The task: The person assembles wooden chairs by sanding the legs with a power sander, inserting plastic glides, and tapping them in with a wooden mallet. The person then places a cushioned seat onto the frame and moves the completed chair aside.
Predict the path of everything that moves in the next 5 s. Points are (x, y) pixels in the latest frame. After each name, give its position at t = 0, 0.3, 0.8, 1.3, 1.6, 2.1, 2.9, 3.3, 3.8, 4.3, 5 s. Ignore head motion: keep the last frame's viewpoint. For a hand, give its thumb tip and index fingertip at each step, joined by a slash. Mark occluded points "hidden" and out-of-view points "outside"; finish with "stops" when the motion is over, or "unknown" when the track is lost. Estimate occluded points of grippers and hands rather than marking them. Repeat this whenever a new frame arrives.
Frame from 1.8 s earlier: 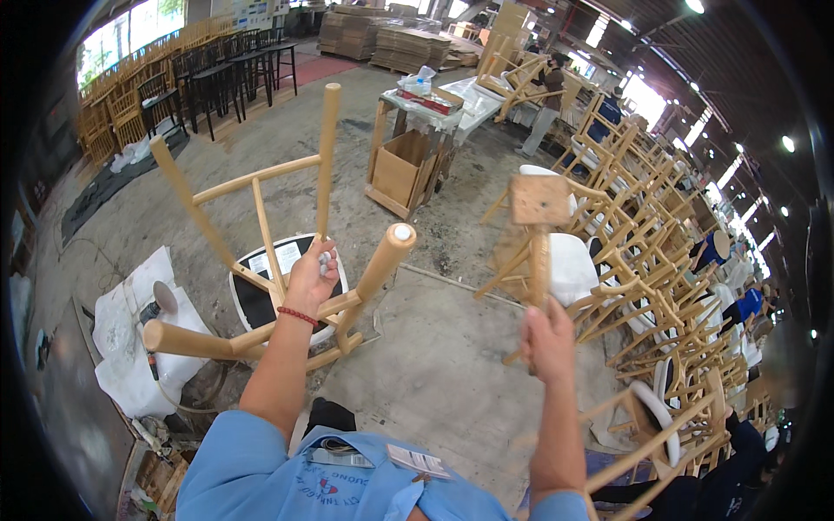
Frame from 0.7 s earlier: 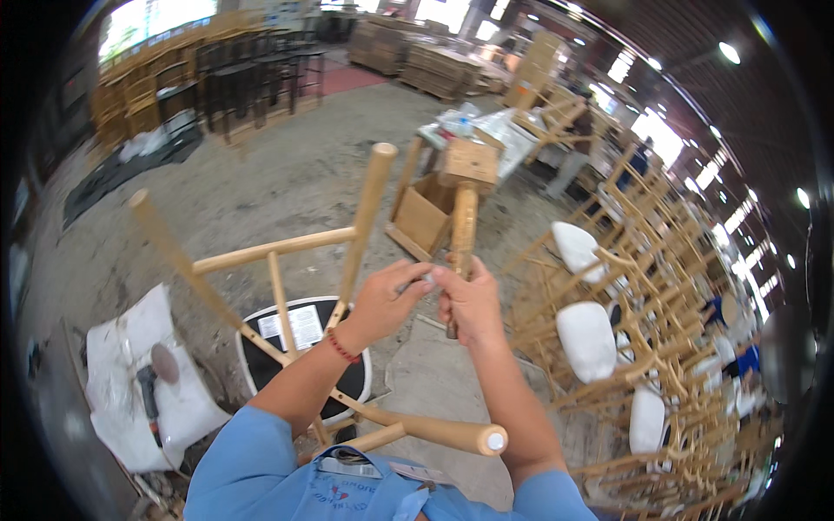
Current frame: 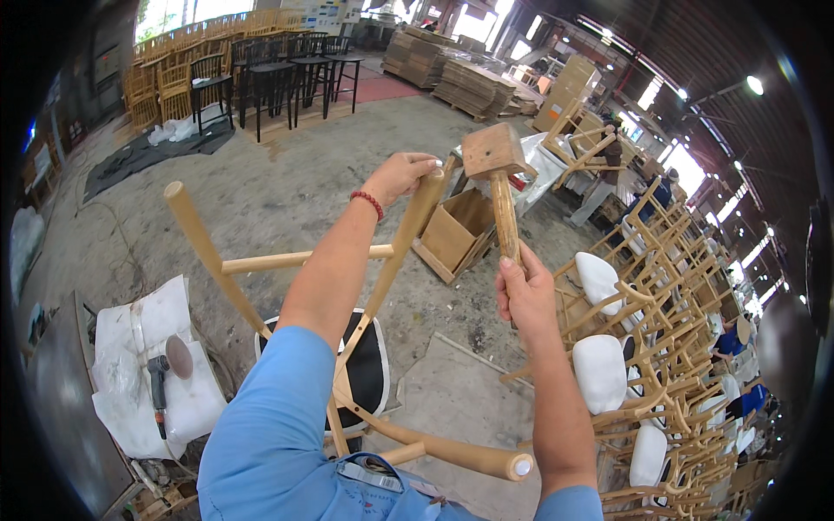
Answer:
wooden mallet: (500, 185) (491, 170) (490, 145) (568, 64) (591, 209) (713, 292) (224, 49) (232, 165) (185, 168) (179, 162) (240, 137)
white plastic glide: hidden hidden hidden hidden hidden (639, 487) (98, 221) (164, 178) (157, 181) (157, 183) (159, 199)
left hand: (439, 161)/(442, 164) (439, 162)/(440, 163) (441, 165)/(444, 165) (426, 180)/(435, 180) (396, 188)/(406, 193) (622, 337)/(595, 354) (198, 154)/(210, 177) (192, 167)/(206, 168) (189, 172)/(205, 170) (189, 173)/(206, 169) (197, 210)/(211, 215)
right hand: (506, 257)/(501, 241) (518, 223)/(515, 205) (529, 191)/(527, 175) (580, 154)/(582, 146) (603, 273)/(599, 255) (630, 397)/(643, 358) (264, 284)/(339, 200) (246, 267)/(270, 261) (207, 226)/(226, 201) (205, 191)/(226, 162) (271, 217)/(298, 197)

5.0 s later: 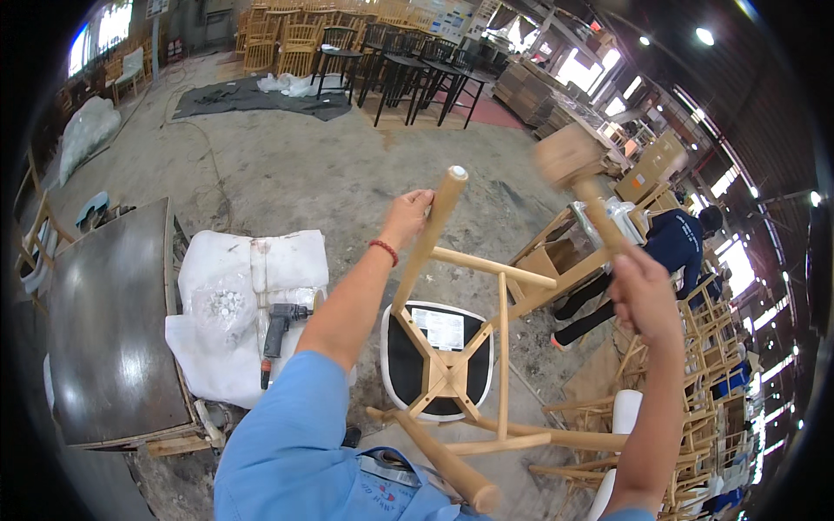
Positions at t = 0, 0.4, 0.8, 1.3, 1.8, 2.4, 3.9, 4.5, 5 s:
wooden mallet: (585, 189) (693, 347) (504, 460) (534, 481) (578, 498) (559, 497) (430, 510) (294, 350) (258, 314)
white plastic glide: hidden hidden hidden outside (482, 482) (493, 478) (485, 484) stops
left hand: (425, 189)/(435, 198) (374, 297)/(377, 300) (446, 504)/(452, 496) outside (474, 463)/(483, 440) (487, 457)/(496, 437) (279, 417)/(280, 421) (226, 355)/(235, 354) (255, 457)/(257, 458)
right hand: (618, 258)/(608, 246) (609, 410)/(611, 405) (463, 518)/(466, 511) outside outside outside outside (303, 402)/(304, 386) (266, 388)/(267, 388)

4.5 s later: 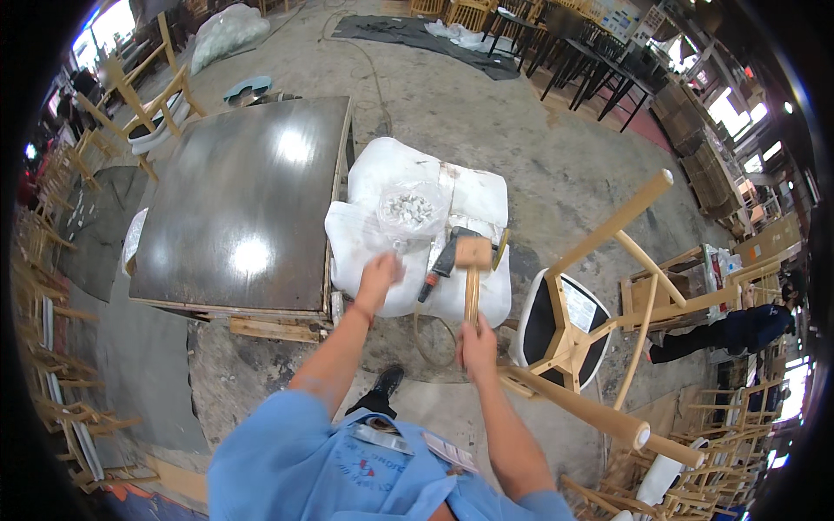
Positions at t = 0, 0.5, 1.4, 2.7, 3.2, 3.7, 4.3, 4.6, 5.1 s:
wooden mallet: (473, 274) (443, 230) stops
wooden chair with white seat: (573, 332) (573, 332) (590, 342) (692, 469) (637, 456) (648, 455) (673, 444) (652, 440) hidden
left hand: (394, 255)/(400, 258) (375, 364)/(372, 365) (621, 418)/(622, 407) (680, 401)/(677, 410) (623, 435)/(617, 447) (622, 442)/(615, 444) (624, 439)/(616, 430) (449, 424)/(437, 428) (307, 518)/(312, 517)
right hand: (463, 325)/(467, 311) (421, 300)/(418, 301) (528, 482)/(521, 482) (715, 494)/(731, 470) (614, 456)/(622, 435) (608, 497)/(619, 496) (645, 465)/(660, 463) (574, 457)/(572, 445) (436, 398)/(437, 398)

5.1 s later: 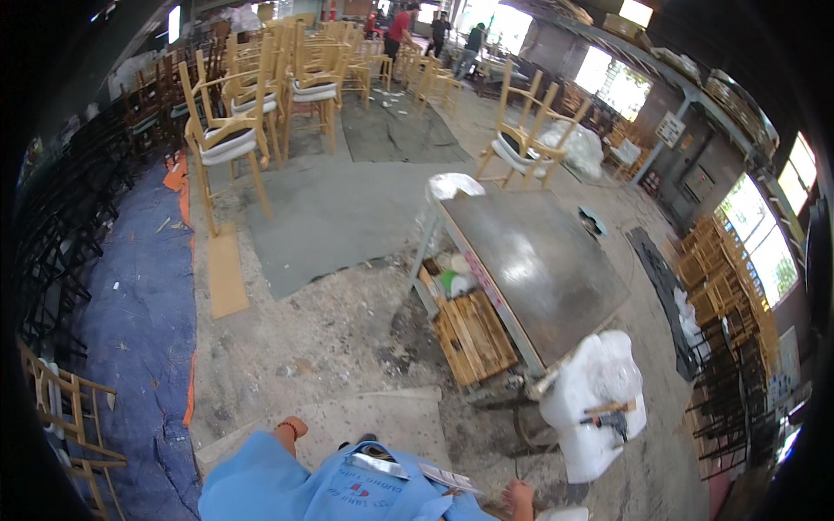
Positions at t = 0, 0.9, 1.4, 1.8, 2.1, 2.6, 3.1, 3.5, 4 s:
wooden chair with white seat: (524, 143) (524, 143) (524, 143) (524, 143) (524, 143) (523, 140) (518, 130) (491, 113) (474, 91)
left hand: (309, 425)/(306, 429) (290, 288)/(290, 293) (306, 157)/(304, 162) (384, 120)/(382, 125) (382, 142)/(377, 146) (434, 130)/(431, 134) (457, 124)/(456, 133) (449, 95)/(456, 101) (444, 49)/(450, 52)
right hand: (510, 479)/(507, 481) (401, 239)/(401, 244) (403, 198)/(402, 201) (413, 188)/(412, 192) (454, 155)/(456, 163) (498, 105)/(509, 108) (512, 93)/(513, 94) (502, 61)/(504, 63) (512, 54)/(512, 54)

